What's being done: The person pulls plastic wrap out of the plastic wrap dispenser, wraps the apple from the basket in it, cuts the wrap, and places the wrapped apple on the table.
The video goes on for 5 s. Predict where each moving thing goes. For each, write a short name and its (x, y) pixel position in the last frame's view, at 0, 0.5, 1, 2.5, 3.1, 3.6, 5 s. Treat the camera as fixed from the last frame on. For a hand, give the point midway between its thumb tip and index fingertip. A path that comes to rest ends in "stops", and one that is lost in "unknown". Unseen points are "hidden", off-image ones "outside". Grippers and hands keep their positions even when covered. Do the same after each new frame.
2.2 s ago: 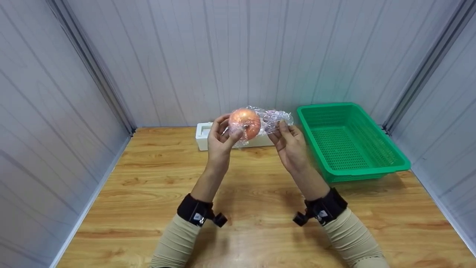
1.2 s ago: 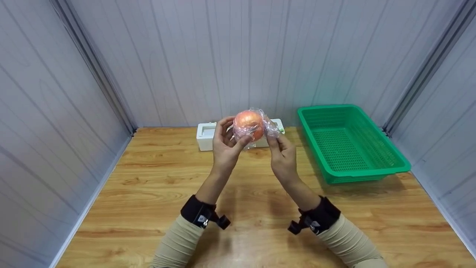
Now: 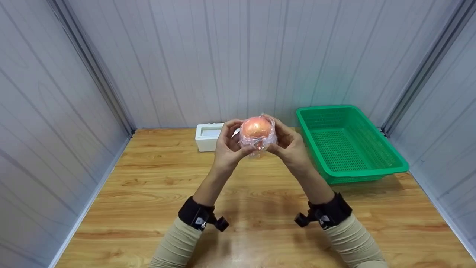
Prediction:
red apple: (257, 132) (260, 133) (260, 136) (261, 144) (264, 143) (264, 142) (263, 158)
clear plastic wrap sheet: (258, 137) (260, 137) (260, 140) (261, 142) (264, 141) (264, 140) (263, 156)
left hand: (246, 133) (250, 136) (258, 145) (253, 141) (259, 140) (255, 136) (254, 157)
right hand: (264, 128) (264, 128) (265, 128) (268, 138) (272, 135) (269, 143) (268, 158)

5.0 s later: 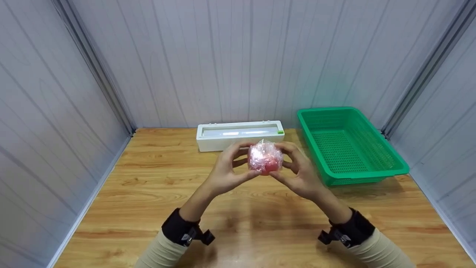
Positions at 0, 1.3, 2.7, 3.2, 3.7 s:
red apple: (265, 159) (257, 192) (257, 200) stops
clear plastic wrap sheet: (265, 156) (257, 191) (257, 199) stops
left hand: (256, 157) (249, 193) (246, 200) stops
right hand: (270, 159) (260, 192) (259, 200) stops

